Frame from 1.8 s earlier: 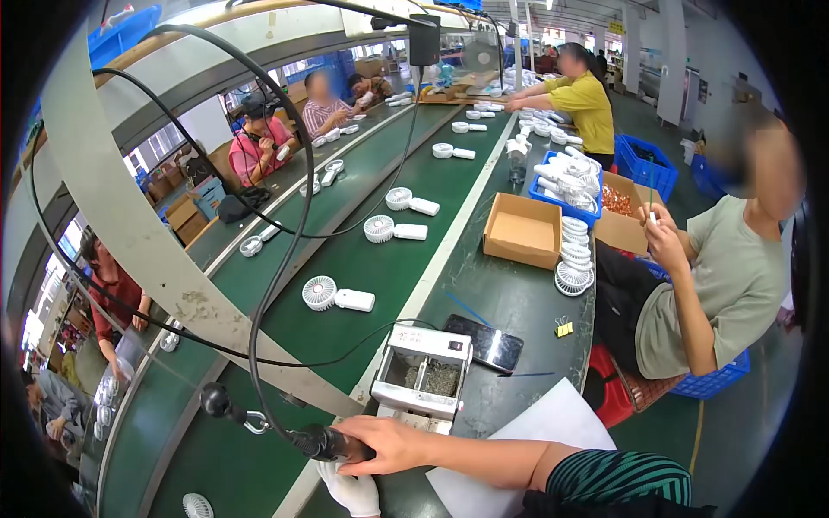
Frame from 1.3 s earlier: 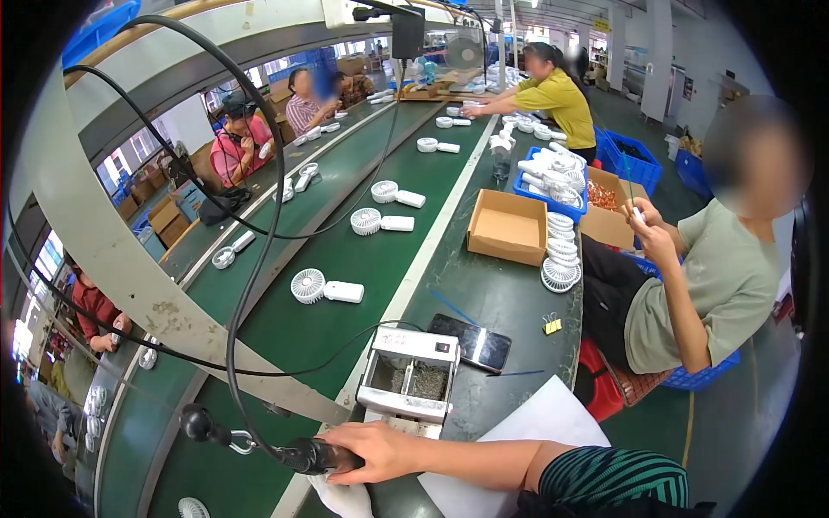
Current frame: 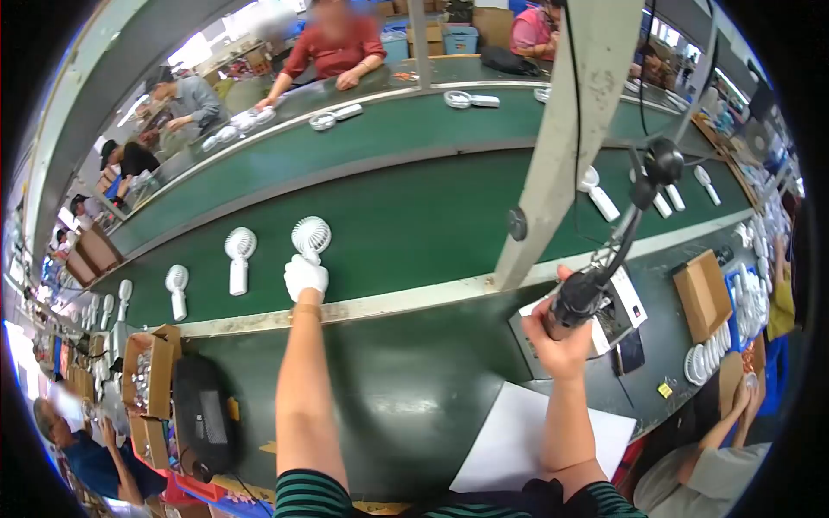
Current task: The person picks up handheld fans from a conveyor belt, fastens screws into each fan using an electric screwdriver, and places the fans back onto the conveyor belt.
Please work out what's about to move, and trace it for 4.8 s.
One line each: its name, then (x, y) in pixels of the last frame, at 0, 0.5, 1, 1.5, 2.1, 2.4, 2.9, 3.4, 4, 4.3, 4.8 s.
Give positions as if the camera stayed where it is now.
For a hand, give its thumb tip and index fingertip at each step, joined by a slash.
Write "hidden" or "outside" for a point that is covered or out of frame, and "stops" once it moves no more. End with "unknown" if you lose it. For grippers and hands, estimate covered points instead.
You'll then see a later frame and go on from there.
black electric screwdriver: (573, 303) (578, 299) (564, 304) (481, 348) (550, 302) (570, 307) (540, 313) (593, 333) (554, 302) (553, 305) (576, 302)
white handheld fan: (308, 251) (496, 339) (502, 337) (547, 338) (557, 344) (508, 331) (504, 332) (538, 301) (500, 196) stops
white handheld fan: (240, 258) (240, 258) (240, 258) (240, 258) (240, 258) (240, 258) (240, 258) (240, 258) (365, 232) (499, 330) (496, 340)
left hand: (325, 262)/(309, 262) (495, 357)/(493, 349) (497, 359)/(497, 350) (493, 363)/(492, 346) (515, 375)/(511, 353) (514, 374)/(512, 364) (511, 375)/(506, 361) (500, 341)/(490, 324) (364, 265)/(352, 249) (477, 348)/(477, 338) (496, 361)/(496, 353)
right hand: (528, 319)/(564, 270) (532, 313)/(555, 281) (513, 321)/(534, 288) (474, 366)/(484, 322) (522, 319)/(552, 279) (514, 321)/(541, 286) (494, 328)/(511, 304) (543, 320)/(579, 298) (536, 318)/(571, 276) (524, 317)/(557, 282) (527, 315)/(548, 286)

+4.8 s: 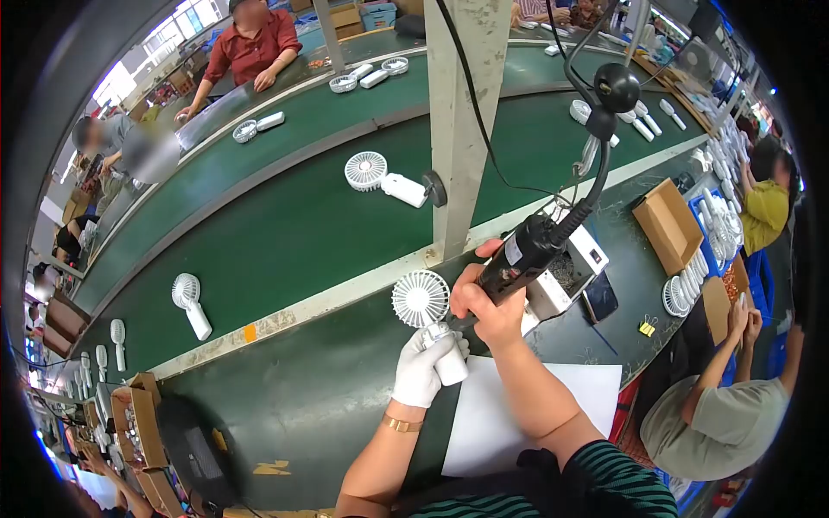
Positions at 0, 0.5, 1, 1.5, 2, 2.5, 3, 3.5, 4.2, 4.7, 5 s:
black electric screwdriver: (516, 263) (425, 349) (542, 261) (498, 283) (479, 293) (524, 261) (524, 263) (511, 266) (435, 348) (531, 251) (508, 268)
white handheld fan: (429, 324) (445, 375) (438, 319) (411, 323) (402, 324) (405, 169) stops
white handheld fan: (190, 304) (190, 304) (190, 304) (190, 304) (190, 304) (190, 304) (272, 304) (392, 337) (399, 311) (441, 313) (426, 309)
left hand: (449, 338)/(449, 330) (426, 330)/(436, 318) (462, 345)/(455, 331) (468, 350)/(465, 338) (464, 348)/(462, 341) (332, 263)/(305, 255) (356, 303)/(353, 301) (451, 334)/(449, 328) (428, 331)/(437, 313) (471, 345)/(461, 328) (474, 347)/(463, 330)
right hand: (460, 289)/(480, 251) (413, 356)/(410, 314) (480, 278)/(508, 242) (438, 306)/(464, 262) (425, 316)/(444, 279) (475, 280)/(504, 240) (471, 290)/(492, 259) (481, 298)/(483, 248) (414, 352)/(418, 328) (490, 273)/(510, 239) (455, 298)/(471, 257)

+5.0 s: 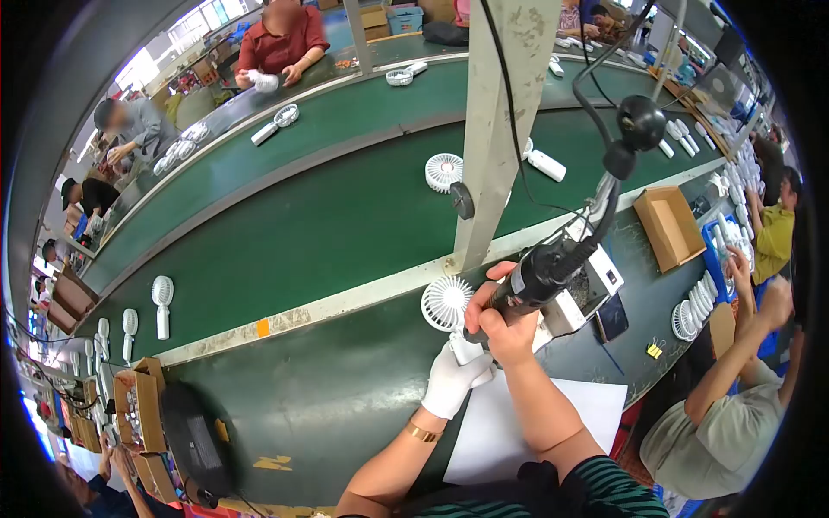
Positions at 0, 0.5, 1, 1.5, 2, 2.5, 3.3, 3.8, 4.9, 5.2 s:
black electric screwdriver: (528, 285) (506, 295) (532, 303) (511, 277) (497, 288) (511, 283) (509, 284) (509, 283) (506, 284) (508, 296)
white handheld fan: (455, 324) (444, 325) (378, 317) (471, 157) stops
white handheld fan: (162, 306) (162, 306) (162, 306) (162, 306) (162, 306) (162, 306) (162, 306) (162, 306) (207, 285) (258, 343)
left hand: (487, 359)/(478, 342) (483, 356)/(479, 348) (447, 335)/(421, 309) (471, 343)/(464, 315) (466, 336)/(465, 332) (466, 334)/(464, 323) (465, 335)/(463, 336) (469, 337)/(467, 330) (234, 281)/(233, 278) (363, 310)/(356, 302)
right hand: (476, 311)/(494, 271) (458, 319)/(472, 283) (491, 309)/(511, 268) (473, 291)/(490, 255) (467, 316)/(472, 264) (482, 310)/(481, 263) (480, 311)/(480, 263) (481, 312)/(482, 265) (477, 306)/(485, 243) (473, 306)/(490, 248)

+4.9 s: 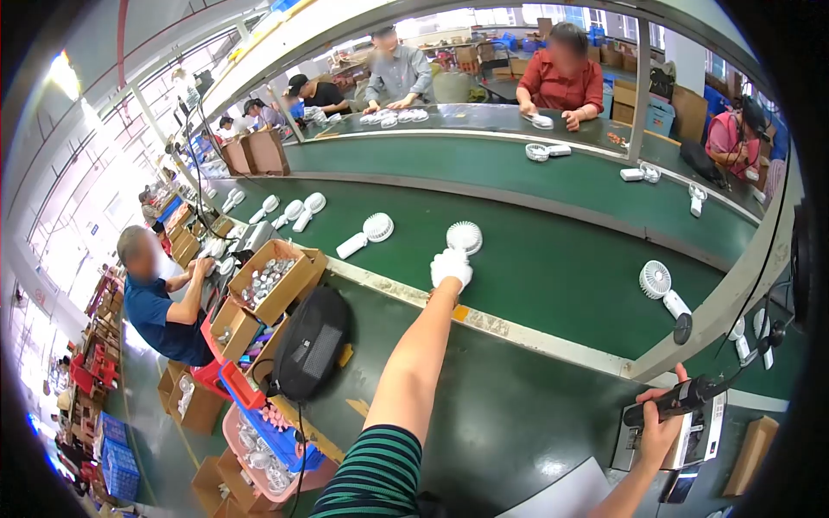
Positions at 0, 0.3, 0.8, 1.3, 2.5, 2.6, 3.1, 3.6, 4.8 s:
black electric screwdriver: (674, 401) (672, 410) (697, 413) (705, 410) (655, 420) (691, 427) (691, 408) (681, 411) (699, 410)
white handheld fan: (459, 250) (557, 352) (651, 406) (657, 401) (703, 429) (691, 429) (661, 409) (646, 402) (680, 298)
white handheld fan: (367, 234) (367, 234) (367, 234) (367, 234) (367, 234) (367, 234) (367, 234) (367, 234) (485, 264)
left hand: (464, 260)/(463, 258) (576, 359)/(573, 350) (609, 437)/(611, 428) (612, 433)/(612, 427) (616, 432)/(622, 420) (610, 441)/(617, 426) (608, 451)/(614, 437) (610, 450)/(616, 439) (459, 276)/(454, 266)
right hand: (649, 406)/(679, 366) (651, 403)/(683, 371) (664, 407)/(691, 393) (668, 407)/(693, 393) (631, 424)/(664, 397) (660, 418)/(691, 401) (648, 405)/(668, 388) (643, 406)/(664, 390) (660, 407)/(681, 396)

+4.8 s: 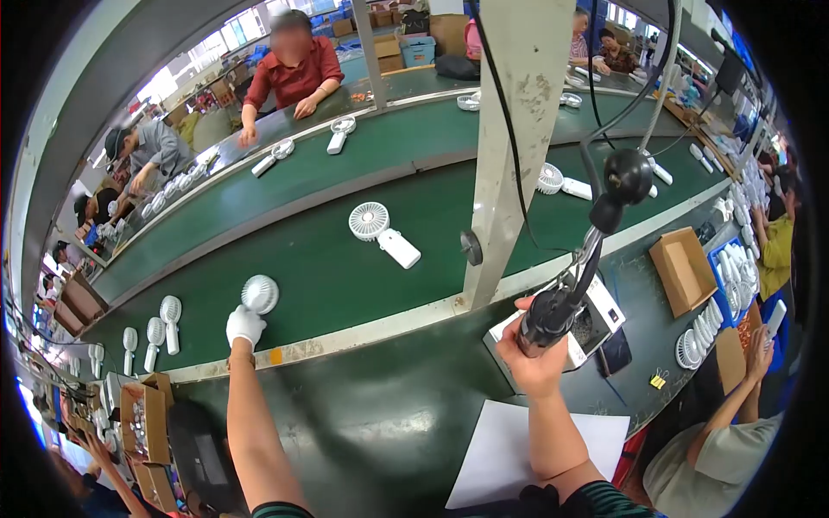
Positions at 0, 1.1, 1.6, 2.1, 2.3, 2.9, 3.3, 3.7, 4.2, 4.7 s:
black electric screwdriver: (545, 321) (520, 329) (448, 387) (537, 322) (515, 338) (502, 339) (525, 326) (499, 258) stops
white handheld fan: (254, 307) (446, 376) (441, 375) (456, 372) (456, 371) (457, 363) (441, 329) (456, 215) stops
left hand: (259, 322)/(251, 316) (467, 385)/(468, 379) (460, 379)/(461, 369) (485, 396)/(476, 379) (485, 397)/(478, 382) (485, 397)/(482, 386) (459, 359)/(443, 340) (498, 395)/(493, 376) (524, 392)/(527, 376) (522, 396)/(524, 380)
right hand: (493, 343)/(515, 315) (502, 360)/(495, 312) (432, 409)/(439, 357) (502, 342)/(514, 310) (491, 366)/(489, 319) (458, 365)/(464, 342) (479, 350)/(503, 309) (543, 333)/(574, 287) (617, 356)/(631, 307) (615, 372)/(627, 327)

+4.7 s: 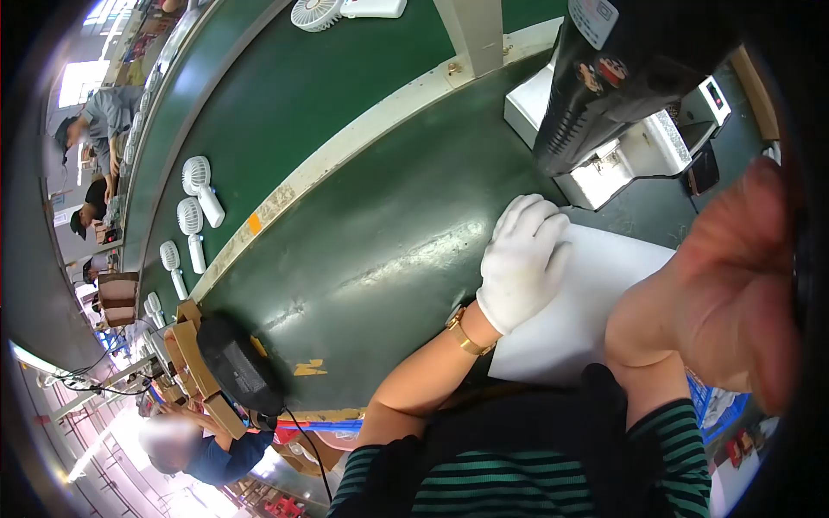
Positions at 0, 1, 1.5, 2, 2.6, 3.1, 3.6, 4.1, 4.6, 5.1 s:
black electric screwdriver: (622, 78) (622, 78) (622, 78) (622, 78) (720, 144) (577, 107) (576, 125) (427, 225) (584, 79) (577, 124)
white handheld fan: (201, 189) (201, 189) (201, 189) (201, 189) (253, 123) (450, 199) (450, 196) (435, 187) (465, 181) (472, 175)
left hand: (563, 246)/(564, 221) (575, 282)/(581, 258) (564, 286)/(570, 260) (443, 254)/(433, 224) (256, 162)/(249, 148) (458, 240)/(460, 221) (461, 239)/(463, 218) (428, 213)/(454, 186) (509, 241)/(497, 201) (506, 237)/(502, 215)

